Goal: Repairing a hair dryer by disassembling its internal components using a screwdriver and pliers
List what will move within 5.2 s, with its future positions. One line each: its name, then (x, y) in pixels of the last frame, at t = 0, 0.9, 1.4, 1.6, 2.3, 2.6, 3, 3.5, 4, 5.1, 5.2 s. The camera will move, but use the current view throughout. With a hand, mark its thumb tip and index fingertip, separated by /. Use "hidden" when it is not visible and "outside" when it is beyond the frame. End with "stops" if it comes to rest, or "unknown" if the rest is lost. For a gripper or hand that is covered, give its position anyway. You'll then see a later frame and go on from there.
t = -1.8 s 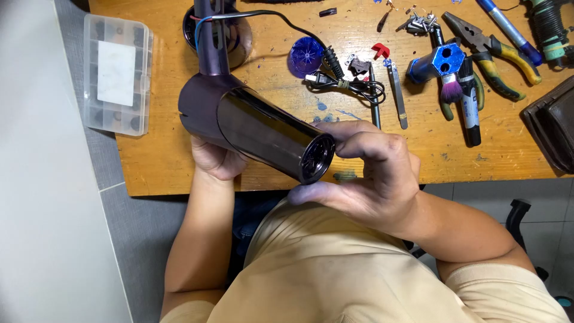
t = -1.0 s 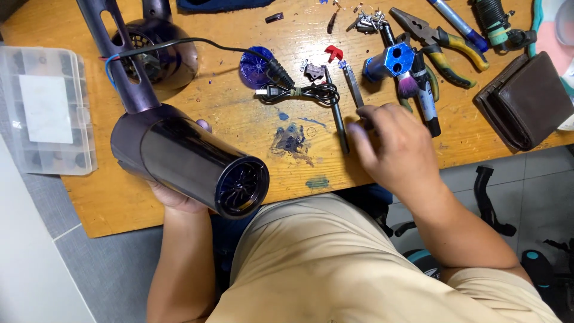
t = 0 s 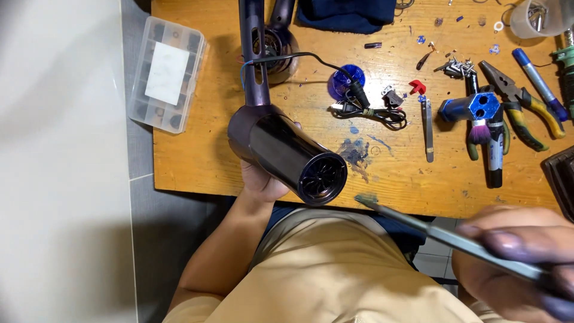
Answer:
purple hair dryer with open handle and attached cord: (272, 144) (277, 147) (275, 145) (274, 146) (275, 148) (276, 149) (274, 148) (274, 145) (272, 141) (257, 145) (255, 145)
gray precision screwdriver: (462, 244) (405, 247) (411, 247) (421, 242) (437, 235) (435, 221) (435, 212) (447, 241) (418, 234) (464, 142) (462, 140)
left hand: (221, 155)/(243, 120) (222, 155)/(238, 130) (220, 158)/(235, 134) (221, 160)/(236, 137) (216, 158)/(231, 137) (201, 160)/(217, 138) (195, 168)/(211, 146) (203, 164)/(218, 145) (204, 161)/(218, 143) (245, 138)/(268, 125) (244, 137)/(268, 126)
right hand: (537, 292)/(521, 253) (450, 299)/(434, 250) (444, 303)/(475, 275) (468, 278)/(448, 235) (496, 272)/(496, 244) (476, 231)/(499, 226) (505, 251)/(511, 220) (517, 250)/(457, 227) (425, 264)/(434, 220) (460, 145)/(445, 142) (455, 143)/(447, 139)

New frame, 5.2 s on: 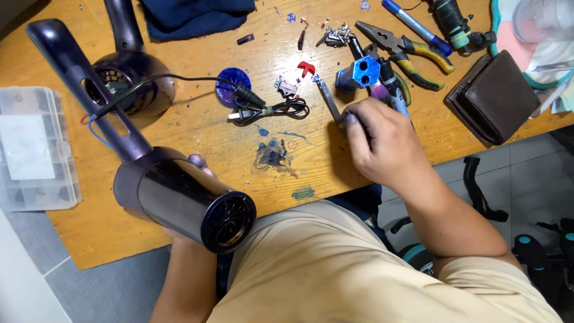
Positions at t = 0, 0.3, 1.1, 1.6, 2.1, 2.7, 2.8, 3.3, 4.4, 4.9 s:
purple hair dryer with open handle and attached cord: (165, 186) (163, 190) (165, 194) (168, 189) (173, 194) (177, 193) (177, 192) (174, 193) (176, 194) (181, 191)
gray precision screwdriver: (345, 119) hidden hidden hidden hidden (285, 142) (283, 140) (286, 143) (283, 146) (279, 148)
left hand: (149, 182)/(171, 159) (156, 172)/(180, 152) (166, 165)/(188, 147) (155, 175)/(183, 153) (159, 185)/(175, 166) (159, 199)/(175, 170) (158, 199)/(174, 170) (158, 193)/(177, 165) (160, 190)/(181, 164) (163, 188)/(184, 163)
right hand: (350, 117)/(344, 115) (332, 111)/(325, 102) unknown

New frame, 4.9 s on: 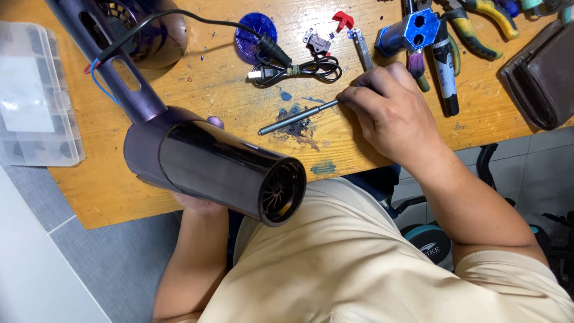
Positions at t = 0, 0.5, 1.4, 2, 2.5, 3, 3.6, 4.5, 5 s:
purple hair dryer with open handle and attached cord: (190, 157) (191, 156) (197, 153) (195, 154) (198, 148) (194, 147) hidden hidden hidden
gray precision screwdriver: (300, 116) (296, 117) (295, 115) (294, 115) (296, 115) (333, 148) (443, 248) (330, 240) (400, 234)
right hand: (344, 97)/(343, 98) (341, 102)/(336, 94) (342, 98)/(336, 95) (339, 98)/(334, 93) (334, 102)/(329, 98) (289, 133)/(276, 125) (449, 254)/(412, 209) (332, 257)/(342, 258) (414, 244)/(416, 231)

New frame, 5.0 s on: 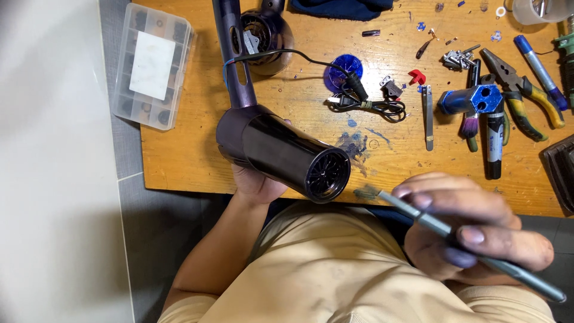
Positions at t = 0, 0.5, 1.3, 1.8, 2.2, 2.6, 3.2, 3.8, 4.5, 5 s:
purple hair dryer with open handle and attached cord: hidden hidden (278, 135) (283, 135) hidden hidden hidden hidden hidden (244, 129)
gray precision screwdriver: (457, 240) (392, 156) (418, 139) (406, 144) (447, 176) (449, 224) (441, 229) (427, 238) (462, 174) (473, 157)
right hand: (468, 253)/(474, 238) (339, 210)/(397, 176) (352, 201)/(424, 153) (353, 193)/(412, 157) (422, 213)/(447, 185) (449, 235)/(421, 201) (399, 223)/(410, 207) (404, 245)/(392, 221) (438, 207)/(438, 197) (436, 177)/(450, 158)

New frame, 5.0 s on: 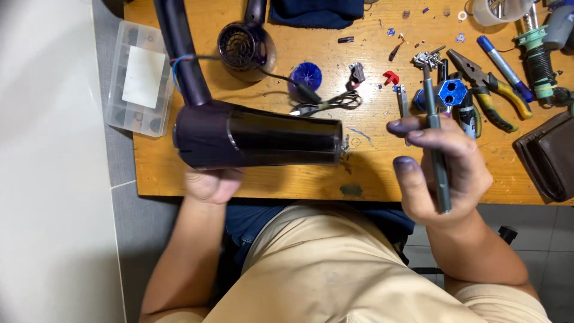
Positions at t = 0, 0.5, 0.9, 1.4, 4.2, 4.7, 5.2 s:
purple hair dryer with open handle and attached cord: (233, 133) (290, 139) (325, 149) (324, 149) (294, 153) (296, 148) (306, 145)
gray precision screwdriver: (436, 139) (497, 132) (481, 136) (409, 140) hidden hidden hidden
left hand: (203, 150)/(215, 122) (281, 171)/(268, 136) (305, 178)/(299, 144) (299, 182)/(295, 145) (281, 167)/(263, 146) (282, 168)/(271, 141) (285, 172)/(280, 143)
right hand: (406, 160)/(417, 142) (457, 150)/(484, 129) (444, 161)/(467, 139) (377, 171)/(390, 155) unknown

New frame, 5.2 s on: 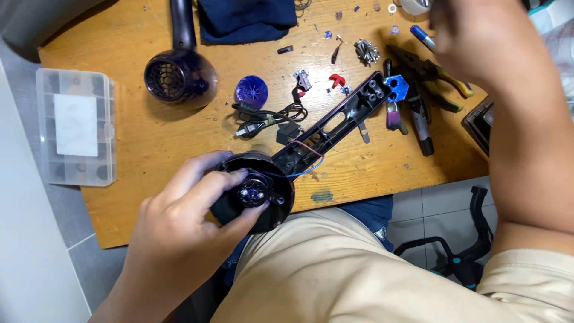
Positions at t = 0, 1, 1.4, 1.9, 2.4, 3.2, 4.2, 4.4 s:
right hand: (455, 23)/(460, 32) (329, 126)/(329, 98) (335, 120)/(334, 87) (333, 120)/(330, 96) (337, 118)/(325, 109) (324, 121)/(334, 99) (381, 48)/(380, 33) (380, 43)/(382, 28)

